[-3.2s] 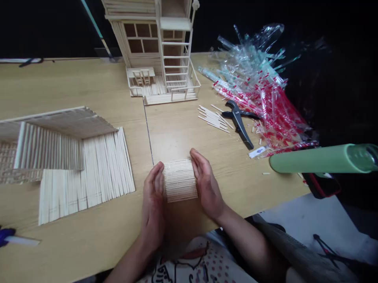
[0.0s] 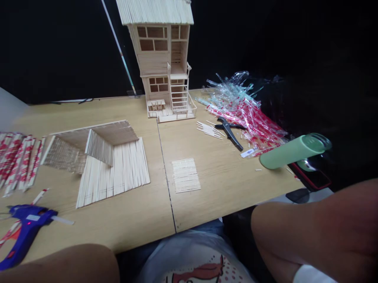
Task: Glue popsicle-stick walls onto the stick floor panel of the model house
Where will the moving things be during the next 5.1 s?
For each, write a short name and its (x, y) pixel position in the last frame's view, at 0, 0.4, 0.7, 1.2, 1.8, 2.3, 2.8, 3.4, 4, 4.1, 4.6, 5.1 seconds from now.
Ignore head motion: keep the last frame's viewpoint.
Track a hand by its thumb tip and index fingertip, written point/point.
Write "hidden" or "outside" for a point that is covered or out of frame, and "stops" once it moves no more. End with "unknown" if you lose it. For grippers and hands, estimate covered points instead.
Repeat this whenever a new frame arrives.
small wooden stick wall panel: (186, 175) (186, 175) (186, 175) (185, 172) (185, 172) (184, 173) (185, 173) (186, 173) (185, 172) (188, 173) (187, 174) (194, 181)

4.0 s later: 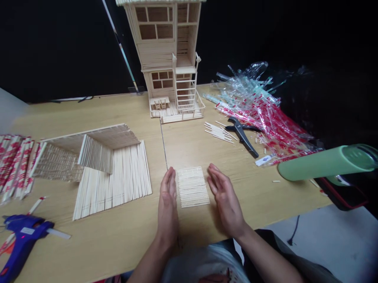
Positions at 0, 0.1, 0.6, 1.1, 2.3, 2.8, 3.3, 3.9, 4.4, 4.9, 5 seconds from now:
small wooden stick wall panel: (193, 186) (195, 187) (194, 187) (202, 197) (226, 227) (230, 232) (235, 232) (231, 226) (121, 168) (117, 155) (116, 156)
left hand: (162, 189)/(171, 171) (165, 189)/(173, 171) (162, 185)/(168, 170) (190, 174)/(189, 168) (212, 210)/(210, 189) (209, 210)/(208, 189) (208, 208)/(207, 188) (193, 213)/(193, 193) (147, 207)/(150, 197) stops
right hand: (221, 192)/(213, 172) (219, 195)/(211, 174) (231, 187)/(219, 171) (211, 224)/(215, 233) (254, 240)/(239, 242) (250, 242)/(243, 253) (257, 239)/(257, 255) (247, 225)/(257, 240) (147, 152)/(150, 163) (142, 144)/(141, 154) (140, 144)/(140, 155)

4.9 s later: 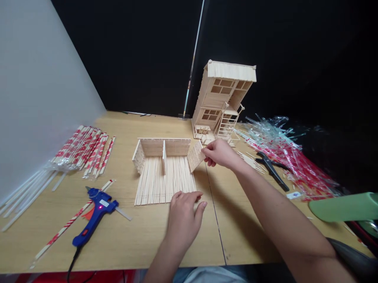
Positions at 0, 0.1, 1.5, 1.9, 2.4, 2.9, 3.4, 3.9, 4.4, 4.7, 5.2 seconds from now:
small wooden stick wall panel: (196, 156) (196, 156) (193, 157) (195, 156) (197, 153) (196, 154) (193, 154) (193, 155) (189, 159) (191, 161) (199, 166)
stick floor panel with attached walls: (164, 171) (164, 171) (164, 171) (164, 171) (164, 171) (164, 171) (164, 171) (164, 171) (168, 173) (169, 173) (176, 170)
left hand: (203, 202)/(204, 195) (203, 202)/(204, 196) (199, 201)/(200, 196) (193, 181)/(194, 178) (195, 162)/(194, 161) (196, 161)/(193, 161) (196, 160)/(191, 160) (197, 165)/(192, 161) (154, 206)/(152, 204) (152, 203)/(152, 205) (150, 191)/(150, 193)
right hand: (205, 153)/(206, 160) (203, 153)/(205, 160) (197, 153)/(200, 161) (196, 152)/(199, 161) (194, 152)/(196, 160) (196, 147)/(196, 149) (194, 155)/(188, 146) (195, 157)/(188, 148) (196, 159)/(187, 152) (196, 159)/(189, 153) (206, 164)/(200, 158)

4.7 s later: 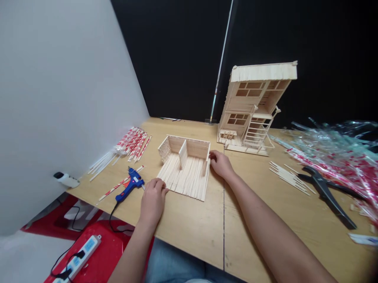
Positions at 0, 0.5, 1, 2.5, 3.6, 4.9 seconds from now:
small wooden stick wall panel: (207, 160) (213, 166) (208, 177) (203, 216) (205, 217) (168, 221)
stick floor panel with attached walls: (184, 167) (191, 166) (191, 170) (195, 169) stops
blue hot glue gun: (133, 182) (133, 182) (133, 182) (133, 182) (130, 183) (84, 213)
chopsticks in red-and-white wrapper: (120, 184) (120, 184) (120, 184) (120, 184) hidden (147, 189)
left hand: (166, 187)/(166, 189) (166, 178)/(167, 180) (170, 178)/(166, 177) (180, 212)/(181, 213) (130, 192)/(127, 185) (81, 223)/(101, 211)
right hand: (214, 160)/(207, 154) (223, 167)/(217, 160) (220, 184)/(218, 173) (225, 193)/(224, 194) (209, 231)/(211, 214) (152, 199)/(148, 199)

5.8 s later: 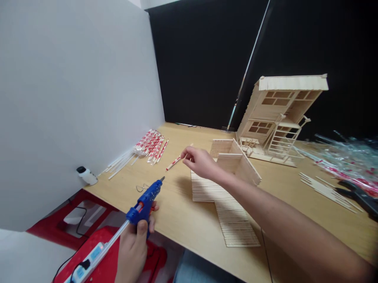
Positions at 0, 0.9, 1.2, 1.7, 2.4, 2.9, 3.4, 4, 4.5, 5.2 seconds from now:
small wooden stick wall panel: (237, 225) (237, 225) (237, 225) (252, 223) (264, 259) (309, 270) (318, 271) (320, 269) (316, 267) (317, 267)
blue hot glue gun: (145, 204) (134, 217) (170, 214) (197, 212) (219, 205) (241, 196) (242, 195) (244, 197) (245, 199) (241, 200)
left hand: (144, 217)/(152, 222) (148, 222)/(146, 219) (179, 222)/(174, 217) (203, 220)/(194, 214) (220, 216)/(212, 213) (239, 204)/(231, 205) (240, 202)/(230, 205) (242, 206)/(234, 202) (241, 209)/(233, 205) (238, 208)/(228, 204)
right hand: (184, 161)/(181, 160) (180, 182)/(174, 167) (242, 213)/(237, 203) outside/(244, 238) (260, 281)/(251, 266) outside/(288, 278) outside/(302, 278) outside/(304, 277) outside/(302, 276) outside/(301, 275)

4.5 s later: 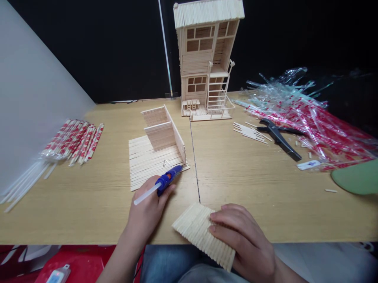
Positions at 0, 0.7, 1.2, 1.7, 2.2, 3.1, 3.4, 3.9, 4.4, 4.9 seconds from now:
blue hot glue gun: (167, 178) (163, 180) (157, 181) (160, 178) (158, 179) (151, 181) (148, 182) (142, 185) (139, 187) (136, 188)
left hand: (172, 186)/(168, 183) (169, 186)/(164, 184) (164, 186)/(159, 185) (166, 184)/(161, 189) (164, 183)/(159, 190) (157, 185)/(152, 193) (154, 186)/(147, 197) (149, 189)/(140, 207) (145, 190)/(137, 208) (143, 192)/(136, 209)

